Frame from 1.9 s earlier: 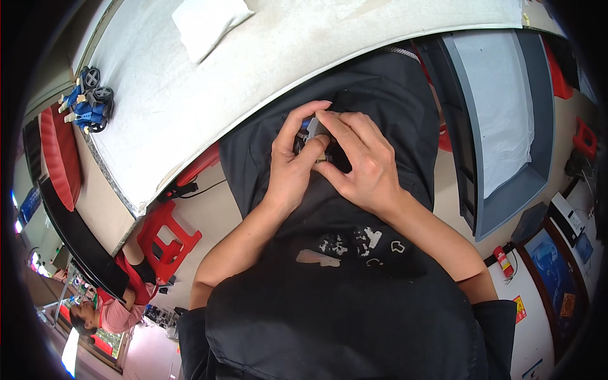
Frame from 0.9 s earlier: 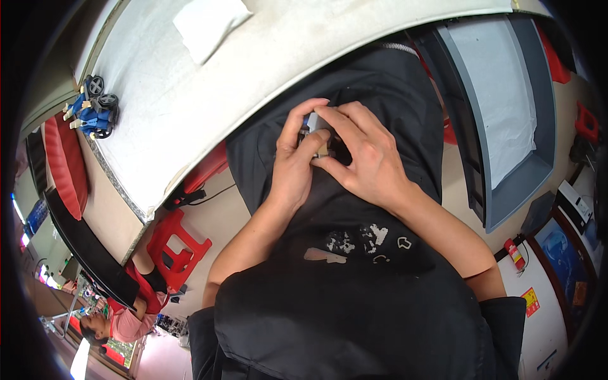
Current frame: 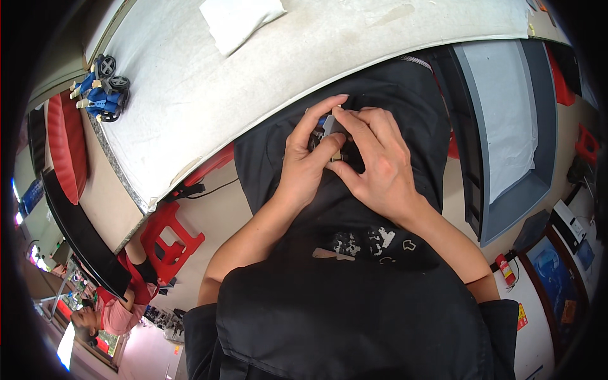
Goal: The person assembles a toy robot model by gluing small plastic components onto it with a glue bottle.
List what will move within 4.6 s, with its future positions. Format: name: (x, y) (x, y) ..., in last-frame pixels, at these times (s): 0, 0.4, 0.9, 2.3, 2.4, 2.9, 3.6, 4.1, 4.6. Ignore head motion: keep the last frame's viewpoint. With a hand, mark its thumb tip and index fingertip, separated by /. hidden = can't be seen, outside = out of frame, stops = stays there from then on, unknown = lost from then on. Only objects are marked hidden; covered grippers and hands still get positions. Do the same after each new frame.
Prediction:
blue wheeled toy robot: (333, 139) (332, 142) (360, 137) (505, 93) (493, 74) hidden hidden hidden hidden
blue wheeled toy robot: (105, 102) (105, 102) (105, 102) (105, 102) (105, 102) (105, 102) (116, 96) (201, 37) (200, 28)
left hand: (340, 139)/(342, 100) (339, 143)/(345, 106) (366, 145)/(366, 81) (406, 144)/(409, 80) (390, 146)/(400, 97) (306, 181)/(312, 122) (139, 96)/(98, 80) (197, 83)/(151, 13) (235, 51)/(165, 6)
right hand: (340, 161)/(341, 112) (338, 164)/(340, 115) (358, 163)/(369, 112) (488, 94)/(520, 87) (477, 69)/(496, 67) (451, 56)/(449, 64) outside outside outside

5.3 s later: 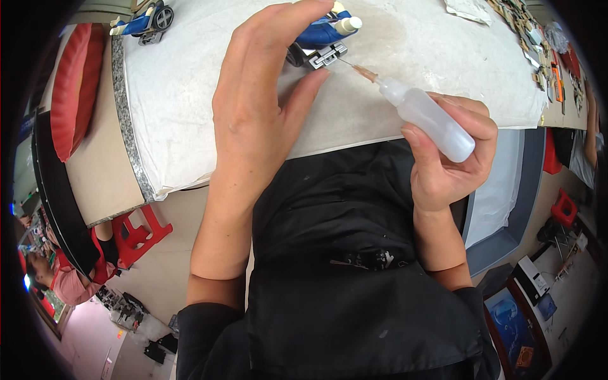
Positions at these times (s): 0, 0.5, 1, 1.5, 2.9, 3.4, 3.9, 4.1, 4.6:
translucent needle-tip glue bottle: (427, 119) (414, 115) (413, 116) (415, 113) (410, 118) stops
left hand: (317, 72)/(319, 3) (318, 70)/(321, 3) (319, 69)/(321, 2) (320, 71)/(319, 3) (318, 64)/outside (318, 65)/outside (314, 63)/outside (315, 71)/outside (311, 72)/outside
right hand: (390, 128)/(444, 101) (376, 123)/(427, 96) (376, 124)/(426, 96) (384, 120)/(431, 102) (372, 126)/(424, 100) stops

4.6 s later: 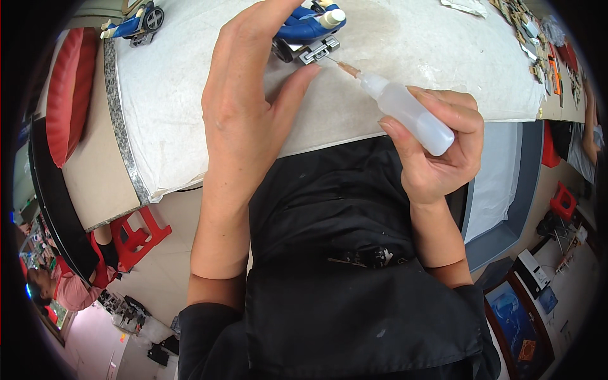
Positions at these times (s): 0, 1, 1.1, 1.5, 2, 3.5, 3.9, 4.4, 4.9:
blue wheeled toy robot: (307, 32) (306, 33) (304, 33) (307, 30) (305, 37) (323, 38) stops
translucent needle-tip glue bottle: (408, 112) (408, 110) (407, 110) (415, 109) (404, 109) (420, 3) (420, 3) (420, 3) hidden
gray and tan plastic component: hidden hidden hidden hidden hidden (503, 27) (391, 144) (371, 58) (343, 57)
left hand: (304, 68)/outside (301, 68)/outside (300, 69)/outside (300, 67)/outside (302, 70)/outside (354, 157)/(339, 68) (391, 161)/(385, 113) (330, 74)/outside (323, 72)/outside
right hand: (371, 121)/(420, 95) (372, 116)/(420, 93) (372, 117)/(420, 94) (377, 118)/(425, 94) (376, 117)/(420, 98) (514, 52)/(518, 41) (417, 163)/(427, 134) (404, 53)/(396, 38) (377, 46)/(367, 32)

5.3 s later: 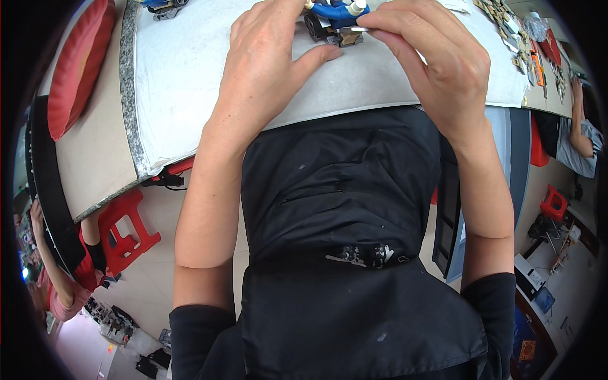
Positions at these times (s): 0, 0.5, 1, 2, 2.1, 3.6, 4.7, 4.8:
blue wheeled toy robot: (336, 18) (336, 18) (334, 19) (331, 27) (333, 26) (384, 176) (348, 146) (362, 150)
gray and tan plastic component: (352, 33) (352, 34) (351, 34) (347, 39) (349, 37) (379, 170) hidden hidden
left hand: (326, 51)/outside (331, 51)/outside (328, 47)/outside (334, 45)/outside (335, 42)/outside (387, 174)/(382, 137) (345, 155)/(352, 121) (360, 160)/(371, 126)
right hand: (383, 28)/(376, 14) (383, 27)/(377, 13) (381, 28)/(374, 14) (380, 32)/(371, 17) (379, 29)/(370, 15) (373, 195)/(397, 154) (351, 170)/(357, 143) (362, 169)/(371, 143)

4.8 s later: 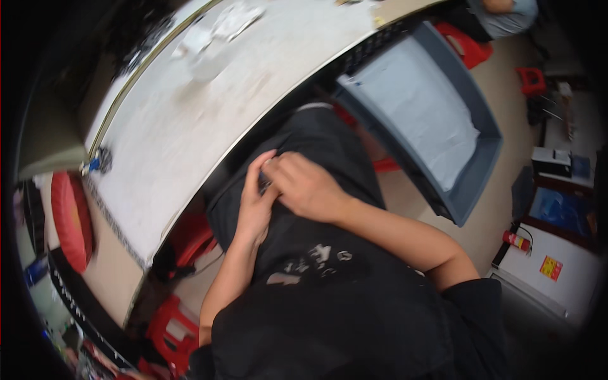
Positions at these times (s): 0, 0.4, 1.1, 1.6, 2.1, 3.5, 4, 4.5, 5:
blue wheeled toy robot: (268, 180) (269, 192) (277, 190) (272, 194) (280, 197) (278, 204) (279, 205) (282, 188) (286, 191)
left hand: (279, 186)/(270, 157) (284, 197)/(276, 166) (278, 184)/(273, 159) (280, 189)/(275, 166) (257, 185)/(265, 182) (284, 202)/(285, 176) (274, 198)/(285, 177) (282, 187)/(283, 159) (281, 188)/(283, 161)
right hand: (280, 192)/(268, 171) (282, 198)/(268, 178) (288, 201)/(270, 174) (286, 205)/(270, 179) (296, 209)/(280, 180) (289, 209)/(279, 190) (289, 207)/(278, 188) (295, 201)/(278, 166) (286, 210)/(272, 165)

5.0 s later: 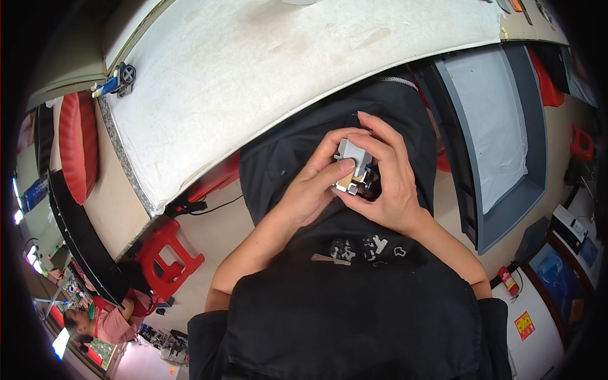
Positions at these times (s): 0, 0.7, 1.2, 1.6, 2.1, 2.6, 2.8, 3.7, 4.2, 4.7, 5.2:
blue wheeled toy robot: (354, 168) (342, 164) (341, 164) (340, 167) (341, 169) (341, 168) (340, 166) (339, 168) (340, 166) (337, 163) (337, 162)
gray and tan plastic component: (351, 161) (344, 167) (345, 158) (341, 160) (342, 163) (342, 161) (341, 161) (339, 163) (339, 161) stops
left hand: (351, 163)/(360, 131) (338, 155)/(344, 124) (350, 168)/(353, 127) (346, 170)/(351, 134) (346, 171)/(352, 137) (344, 171)/(352, 139) (344, 169)/(351, 137) (345, 173)/(350, 138) (345, 171)/(349, 137) (342, 166)/(342, 133) (341, 167)/(338, 137)
right hand: (342, 185)/(353, 135) (346, 189)/(348, 141) (350, 188)/(350, 140) (350, 182)/(345, 144) (349, 183)/(344, 148) (350, 182)/(345, 149) (349, 181)/(344, 148) (350, 182)/(344, 149) (349, 181)/(344, 146) (345, 180)/(341, 142) (345, 181)/(340, 141)

